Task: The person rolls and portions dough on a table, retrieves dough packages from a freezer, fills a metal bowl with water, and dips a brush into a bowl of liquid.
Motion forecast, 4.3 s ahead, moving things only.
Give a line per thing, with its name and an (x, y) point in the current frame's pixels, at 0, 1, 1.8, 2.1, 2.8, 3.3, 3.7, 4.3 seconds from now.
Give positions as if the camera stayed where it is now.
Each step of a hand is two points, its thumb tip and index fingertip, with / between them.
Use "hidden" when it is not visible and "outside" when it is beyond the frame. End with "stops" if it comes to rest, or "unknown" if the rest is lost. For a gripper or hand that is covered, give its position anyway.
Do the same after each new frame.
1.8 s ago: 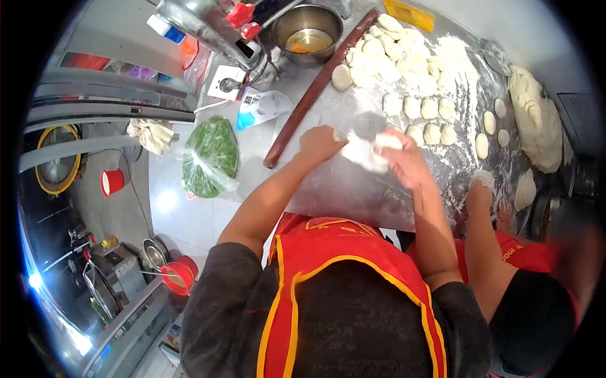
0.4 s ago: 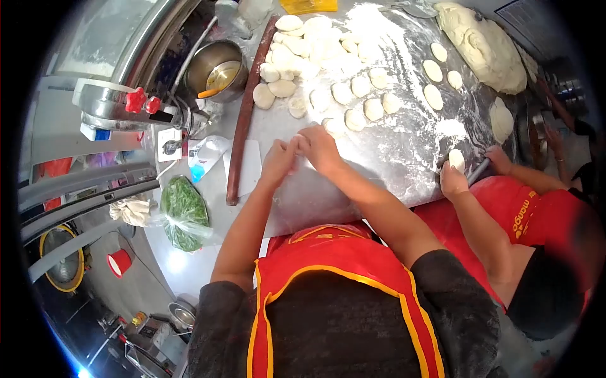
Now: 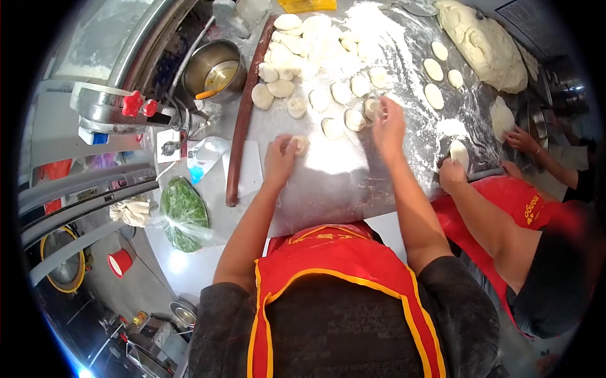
left hand: (293, 143)/(291, 139) (300, 147)/(293, 138) (299, 147)/(292, 138) (299, 148)/(292, 138) (300, 148)/(291, 138) (358, 92)/(357, 83) (364, 89)/(363, 84) (369, 74)/(373, 69)
right hand: (379, 117)/(380, 97) (392, 112)/(387, 92) (340, 101)/(335, 81) (339, 98)/(341, 80) (356, 90)/(363, 74) (366, 89)/(369, 88) (376, 87)/(374, 86) (377, 74)/(385, 65)

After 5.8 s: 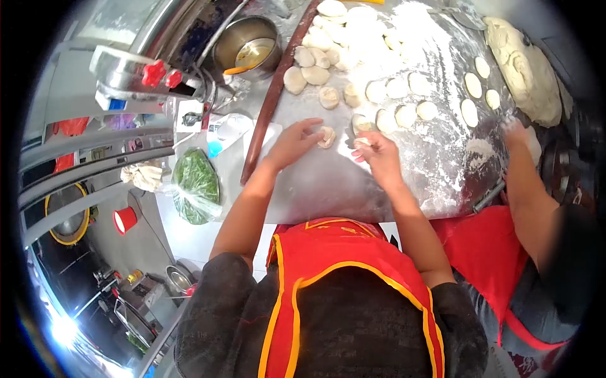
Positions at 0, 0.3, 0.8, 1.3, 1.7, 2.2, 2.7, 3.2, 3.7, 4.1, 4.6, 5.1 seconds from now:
small round dough piece: (325, 137) (327, 136) (328, 134) (321, 133) (334, 132) (347, 159) (336, 152) (327, 146) hidden hidden hidden (319, 128)
left hand: (319, 136)/(322, 129) (319, 136)/(323, 130) (323, 139)/(320, 132) (319, 131)/(320, 131) (337, 144)/(332, 127) (353, 160)/(348, 143) (340, 144)/(337, 138) (329, 149)/(326, 138) (324, 122)/(311, 101) (324, 121)/(320, 102) (323, 121)/(320, 100) (325, 127)/(310, 106)
right hand: (358, 145)/(357, 138) (324, 143)/(324, 134) (324, 139)/(331, 130) (360, 153)/(362, 138) (355, 159)/(354, 149) (350, 172)/(347, 145) (450, 131)/(460, 124) (331, 160)/(334, 137) (430, 109)/(439, 97) (420, 42)/(430, 30) (438, 47)/(438, 43) (443, 95)/(448, 92)

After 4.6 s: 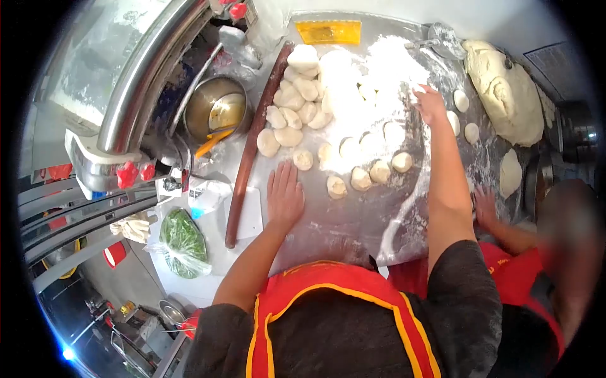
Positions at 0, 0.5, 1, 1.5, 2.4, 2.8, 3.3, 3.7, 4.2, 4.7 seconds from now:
left hand: (298, 186)/(294, 166) (300, 196)/(284, 176) (274, 203)/(263, 189) (280, 196)/(271, 182) (331, 148)/(322, 119) (358, 145)/(353, 119) (365, 175)/(353, 144) (372, 147)/(369, 123) (346, 185)/(344, 159) (308, 189)/(297, 164)
right hand: (414, 92)/(415, 85) (419, 146)/(424, 140) (343, 176)/(338, 163) (384, 185)/(383, 169) (396, 138)/(415, 127) (385, 116)/(401, 97) (352, 121)/(359, 97) (373, 148)/(386, 127) (346, 161)/(355, 138) (339, 173)/(351, 153)

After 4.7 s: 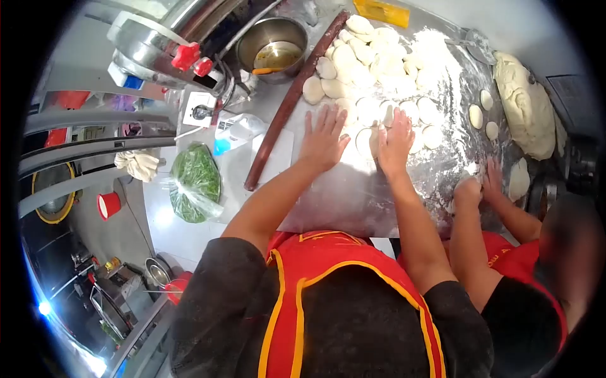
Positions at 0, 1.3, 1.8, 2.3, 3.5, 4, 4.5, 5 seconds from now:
small round dough piece: (345, 111) (374, 110) hidden hidden hidden hidden hidden hidden
small round dough piece: (367, 110) (367, 110) (367, 110) (392, 121) hidden hidden hidden hidden
small round dough piece: (408, 111) (426, 115) (434, 141) (427, 141) hidden hidden hidden hidden
small round dough piece: (427, 110) (426, 107) (437, 133) (426, 136) hidden hidden hidden hidden
small round dough piece: (366, 142) (366, 142) (366, 142) (395, 127) hidden hidden hidden hidden
small round dough piece: (398, 141) (398, 141) (398, 141) (398, 141) (398, 141) (393, 141) (389, 131) (410, 136)
small round dough piece: (415, 140) (415, 140) (426, 144) (416, 151) hidden hidden hidden hidden
left hand: (347, 139)/(343, 111) (376, 132)/(370, 107) (383, 131)/(377, 109) (397, 135)/(395, 107) (372, 53)/(359, 46) (370, 63)/(354, 37) (375, 64)/(360, 38) (368, 83)/(364, 59)
right hand: (381, 127)/(395, 111) (429, 117)/(443, 103) (435, 142)/(447, 128) (416, 153)/(436, 137) (408, 110)/(418, 104) (392, 149)/(401, 135) (392, 140)/(397, 133) (412, 134)/(423, 123)

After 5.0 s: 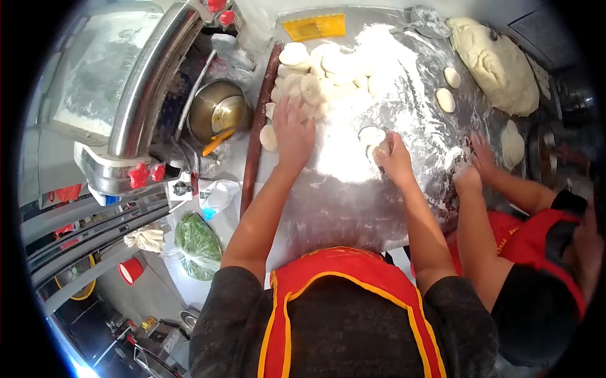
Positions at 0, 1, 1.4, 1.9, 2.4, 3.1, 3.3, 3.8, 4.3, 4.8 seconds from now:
left hand: (313, 121)/(299, 98) (320, 149)/(321, 134) (269, 177)/(292, 127) (272, 165)/(314, 150) (337, 260)/(348, 251) (416, 340)/(413, 338) (425, 342)/(421, 340) (445, 333)/(441, 333) (466, 323)/(461, 322) (477, 304)/(480, 301)
right hand: (378, 149)/(386, 133) (369, 103)/(344, 100) (338, 156)/(328, 151) (333, 215)/(348, 198) (355, 298)/(361, 287) (324, 353)/(323, 354) (338, 356)/(337, 355) (366, 351)/(365, 349) (400, 355)/(399, 355) (423, 335)/(420, 336)

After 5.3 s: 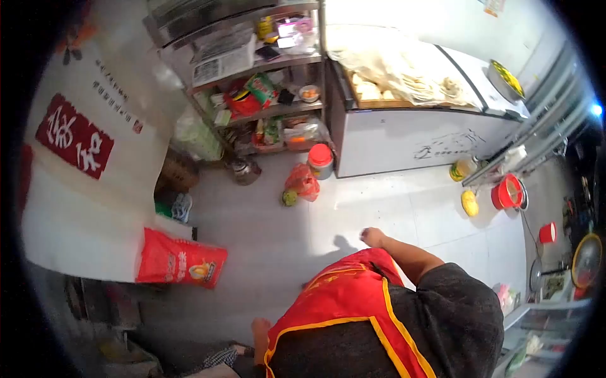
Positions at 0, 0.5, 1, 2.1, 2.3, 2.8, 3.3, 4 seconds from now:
white cover cloth: (417, 83) (417, 83) (417, 83) (351, 83) (355, 85) (359, 89) (369, 82) hidden
clear plastic sheet: (365, 62) (365, 62) (365, 62) (363, 112) (360, 111) (353, 122) (349, 108) hidden
left hand: (268, 320)/(265, 322) (301, 251)/(303, 254) (387, 66)/(396, 49) (361, 104)/(360, 100) (358, 99)/(354, 99) (330, 91)/(335, 100) (378, 147)/(373, 154) (455, 204)/(450, 203)
right hand: (361, 240)/(364, 239) (419, 255)/(419, 255) (441, 139)/(444, 129) (378, 85)/(374, 69) (385, 84)/(382, 69) (401, 87)/(399, 79) (463, 188)/(469, 180) (498, 290)/(503, 289)

